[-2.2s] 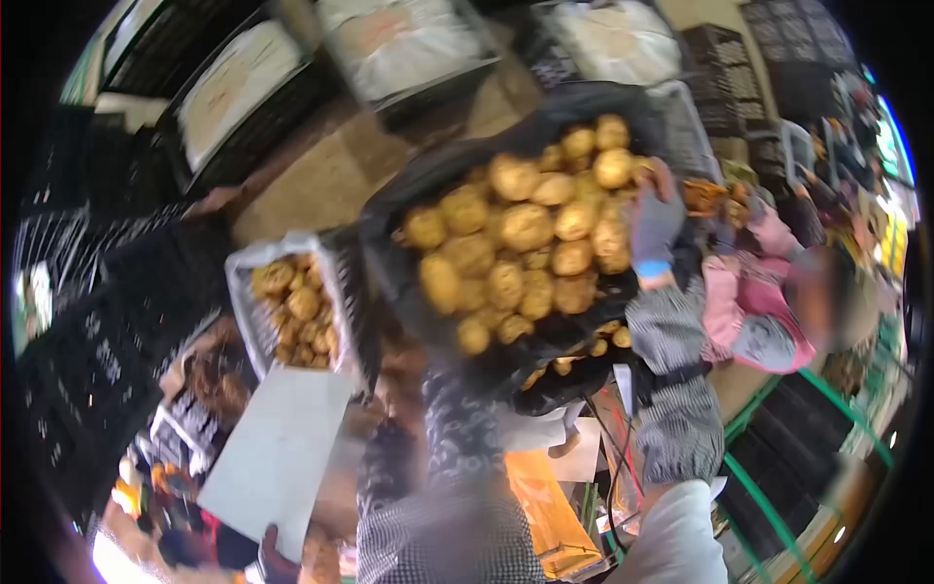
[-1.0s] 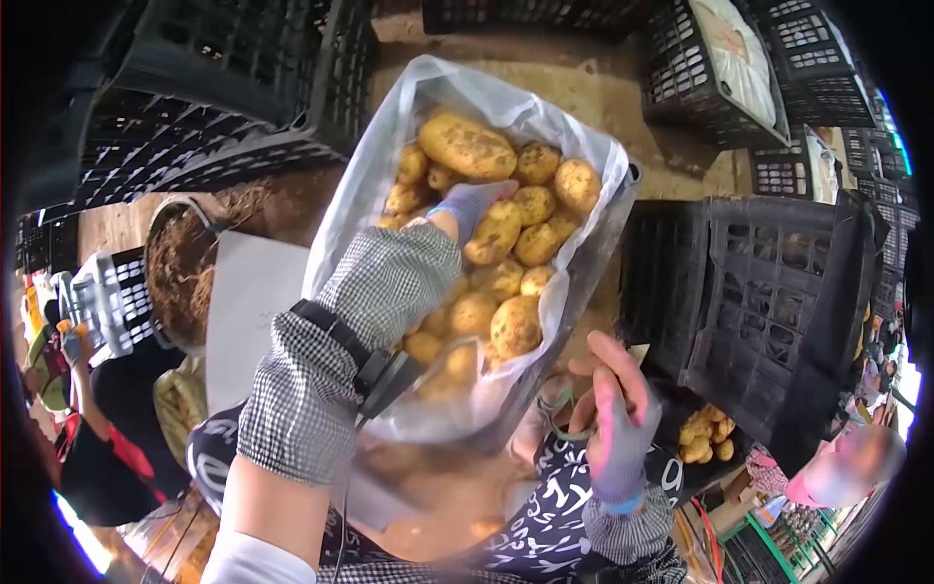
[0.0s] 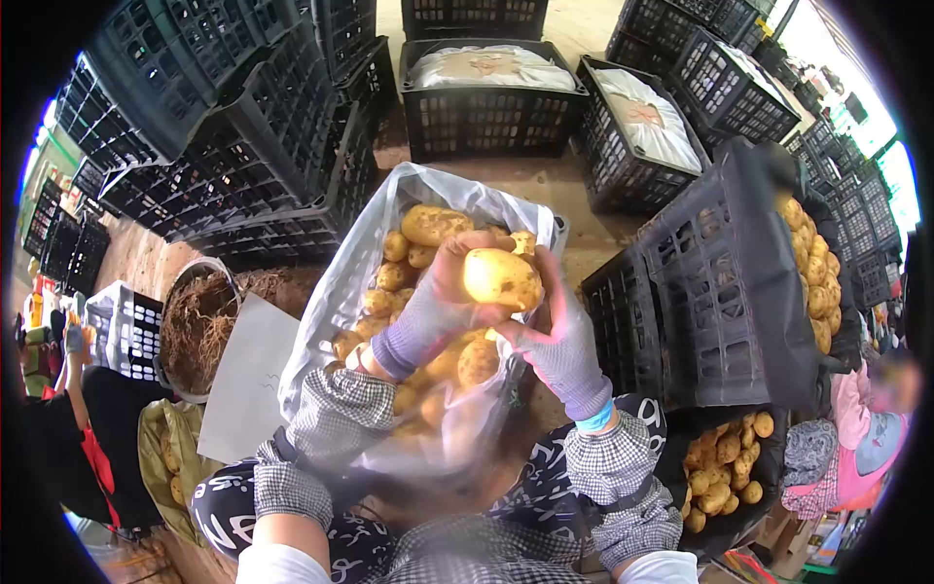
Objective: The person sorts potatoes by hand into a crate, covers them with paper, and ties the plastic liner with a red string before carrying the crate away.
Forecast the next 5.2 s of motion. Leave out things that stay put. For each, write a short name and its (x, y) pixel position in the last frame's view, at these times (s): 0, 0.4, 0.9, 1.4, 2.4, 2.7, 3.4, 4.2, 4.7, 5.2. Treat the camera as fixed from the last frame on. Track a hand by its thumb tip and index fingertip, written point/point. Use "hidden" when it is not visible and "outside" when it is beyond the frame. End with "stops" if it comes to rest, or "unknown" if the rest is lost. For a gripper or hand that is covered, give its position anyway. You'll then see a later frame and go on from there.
white paper sheet: (248, 380) (248, 380) hidden hidden (282, 377) (247, 366) (570, 114) (812, 273) (812, 267) (801, 274)
smooth yellow potato: (502, 279) (529, 286) (890, 387) hidden hidden hidden hidden hidden hidden hidden
left hand: (502, 312)/(494, 233) (509, 287)/(510, 244) (684, 366)/(674, 284) (360, 173)/(364, 144) (241, 403)/(220, 389) (272, 333)/(265, 314) (470, 108)/(460, 15) (797, 231)/(798, 217) (803, 214)/(802, 185) (786, 143)/(777, 143)
right hand: (510, 320)/(536, 256) (530, 316)/(553, 261) (743, 421)/(798, 331) (821, 245)/(825, 248) (684, 301)/(690, 263) (565, 379)/(548, 329) (812, 363)/(769, 339) (838, 320)/(848, 311) (852, 314)/(861, 319) (854, 318)/(852, 336)

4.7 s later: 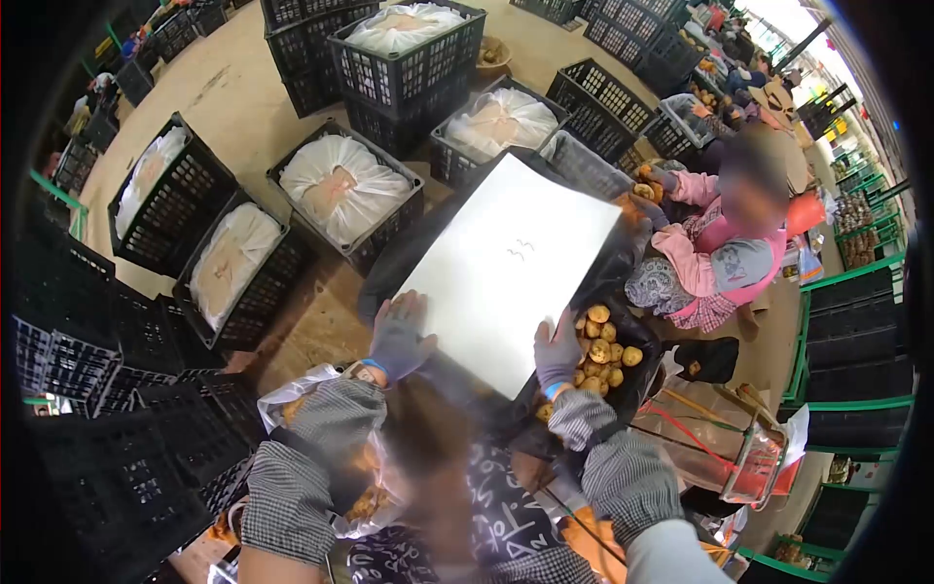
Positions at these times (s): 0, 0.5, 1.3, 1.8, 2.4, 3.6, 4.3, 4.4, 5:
black plastic crate liner: (489, 285) (491, 290) (503, 277) (503, 277) (510, 272) (498, 279) (498, 279) (498, 279) (477, 305)
left hand: (428, 327)/(420, 290) (400, 227)/(395, 228) (326, 213)/(325, 213) (536, 303)/(546, 276) (538, 291)/(546, 262) (359, 282)/(367, 287) (471, 358)/(493, 400) (514, 345)/(522, 381) (406, 356)/(402, 364)
right hand: (545, 324)/(570, 307) (550, 326)/(572, 315) (522, 428)/(522, 434) (588, 403)/(579, 413) (591, 341)/(587, 345) (540, 426)/(526, 423) (461, 389)/(445, 389) (477, 381)/(465, 379) (439, 369)/(419, 376)

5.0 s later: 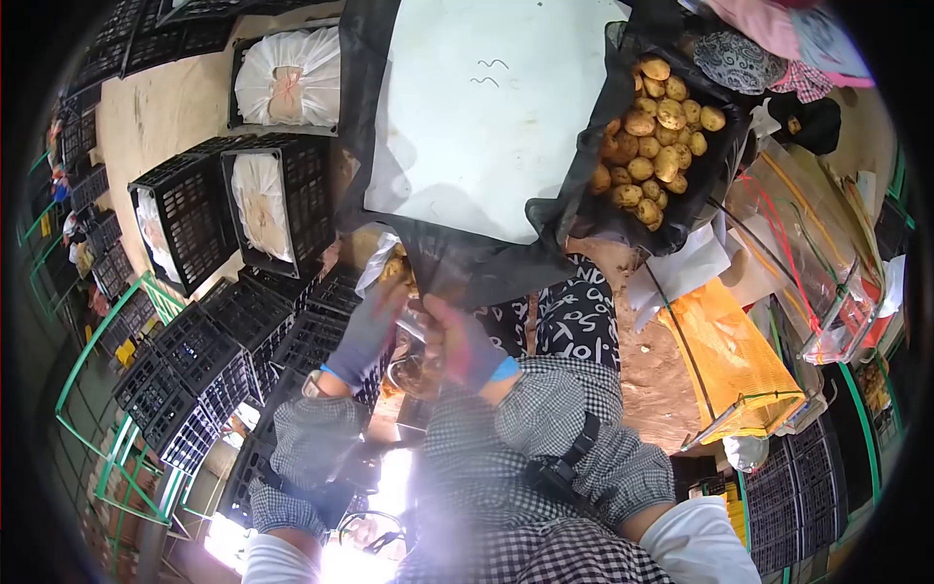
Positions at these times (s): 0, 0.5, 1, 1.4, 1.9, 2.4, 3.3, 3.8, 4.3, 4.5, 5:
black plastic crate liner: (482, 139) (490, 98) (501, 72) (498, 72) (497, 85) (499, 108) (487, 82) (482, 79) (492, 91) (495, 95) (487, 95)
red string: hidden (460, 296) (457, 255) (534, 148) (504, 17) (512, 56) (458, 128) (473, 120) (482, 98) (482, 109) (471, 91)
left hand: (399, 296)/(407, 289) (462, 250)/(481, 252) outside outside outside/(495, 6) (528, 35)/(525, 37) (458, 175)/(482, 173) (452, 170)/(466, 175) (329, 131)/(330, 148) (338, 151)/(344, 163) (391, 165)/(395, 146)
right hand: (432, 297)/(417, 310) (460, 303)/(438, 302) (486, 291)/(476, 289) (600, 106)/(541, 119) (512, 11)/(507, 26) (506, 50)/(503, 53) (434, 67)/(409, 60) (458, 115)/(462, 88) (649, 49)/(654, 71) (703, 52)/(711, 77) (642, 76)/(656, 51)

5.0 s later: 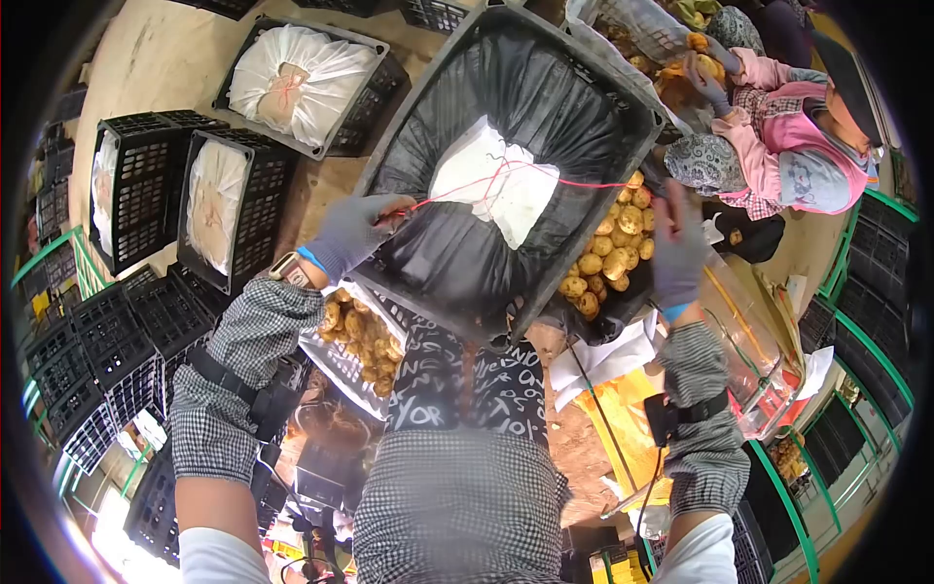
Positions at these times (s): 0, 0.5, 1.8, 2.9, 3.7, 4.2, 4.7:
black plastic crate liner: (499, 175) (499, 173) (478, 247) stops
red string: (499, 172) (495, 184) (495, 181) (487, 207) (487, 207) hidden hidden
white plastic crate liner: (358, 343) (358, 343) (358, 343) (358, 343) (358, 343) (358, 343) (376, 368)
left hand: (400, 219)/(409, 201) (403, 204)/(412, 218) (479, 190)/(484, 180) (425, 436)/(417, 424) (392, 410)/(383, 404) (394, 380)/(390, 374) (428, 380)/(421, 369)
right hand: (653, 205)/(669, 186) (562, 214)/(563, 205) (498, 194)/(497, 193) (594, 333)/(597, 321) (482, 385)/(471, 377) (430, 364)/(415, 364) (453, 390)/(431, 390)

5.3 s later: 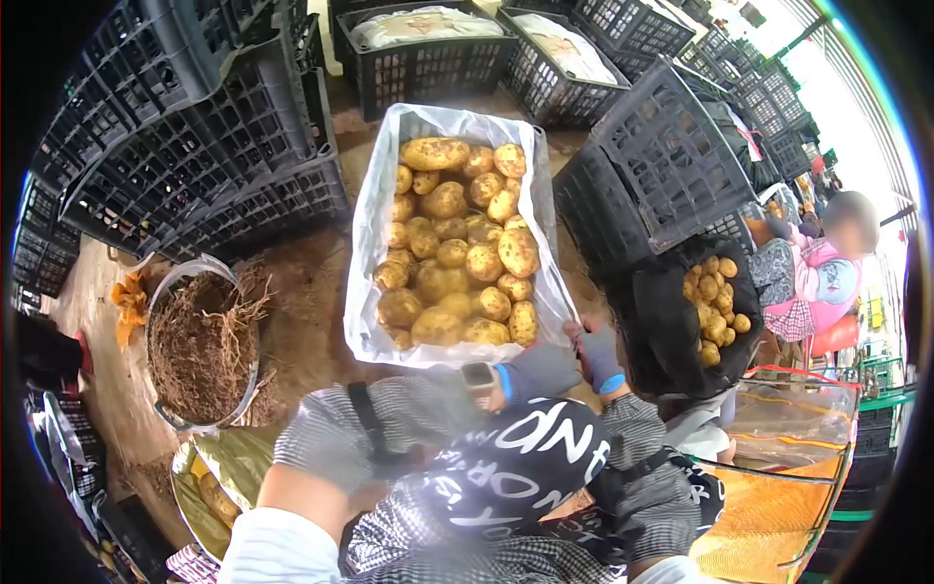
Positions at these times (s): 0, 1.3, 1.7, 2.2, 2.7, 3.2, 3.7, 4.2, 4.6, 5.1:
large dirt-speckled potato: (518, 251) (620, 333) (614, 352) (617, 347) (604, 351) (617, 356) (685, 347) hidden hidden hidden
oval dirt-speckled potato: hidden hidden hidden hidden hidden hidden hidden hidden (599, 339) (640, 366)
left hand: (573, 378)/(569, 370) (635, 373)/(628, 302) (629, 337)/(631, 325) (639, 342)/(631, 333) (632, 372)/(631, 331) (624, 371)/(643, 322) (552, 266)/(559, 251) (403, 310)/(417, 289) (583, 357)/(625, 310) (654, 355)/(649, 335)
right hand: (564, 324)/(566, 322) (651, 371)/(619, 348) (643, 368)/(618, 356) (638, 368)/(637, 349) (626, 368)/(631, 347) (613, 384)/(648, 352) (684, 368)/(676, 362) (661, 364)/(660, 344) (597, 370)/(599, 326) (621, 381)/(656, 349)

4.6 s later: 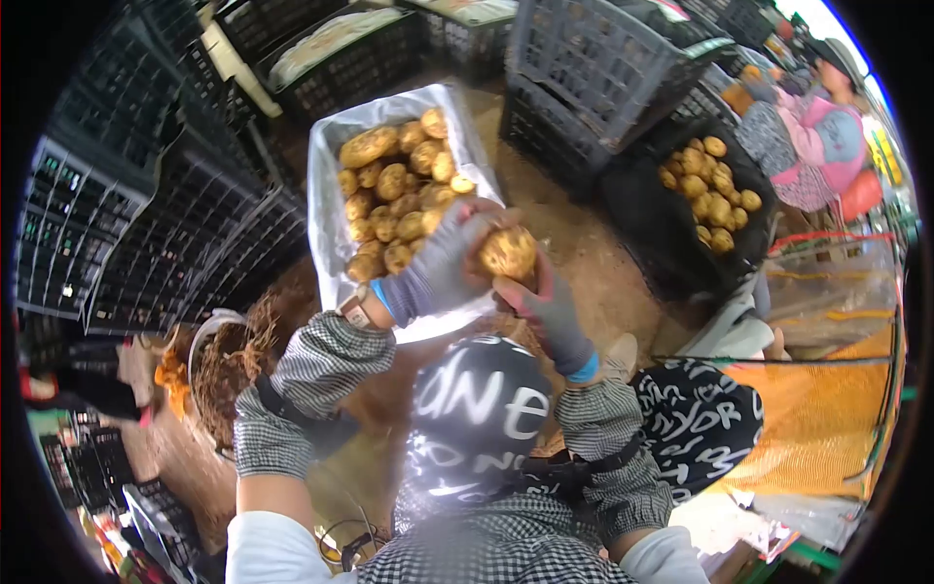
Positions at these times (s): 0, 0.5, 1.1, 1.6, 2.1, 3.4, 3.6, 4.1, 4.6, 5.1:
oval dirt-speckled potato: (506, 253) (591, 269) (588, 262) (582, 263) (564, 261) (560, 263) (561, 264) (570, 261) (566, 259) (574, 267)
left hand: (494, 275)/(511, 213) (599, 253)/(594, 234) (585, 245)/(589, 228) (579, 279)/(580, 230) (569, 292)/(562, 227) (564, 291)/(562, 237) (569, 291)/(568, 239) (565, 287)/(565, 224) (565, 277)/(579, 225) (570, 288)/(575, 231)
right hand: (512, 284)/(517, 241) (569, 290)/(605, 247) (578, 289)/(603, 244) (585, 291)/(614, 243) (585, 279)/(592, 251) (583, 275)/(586, 247) (580, 273)/(583, 243) (572, 276)/(571, 251) (592, 269)/(589, 252) (585, 282)/(591, 242)

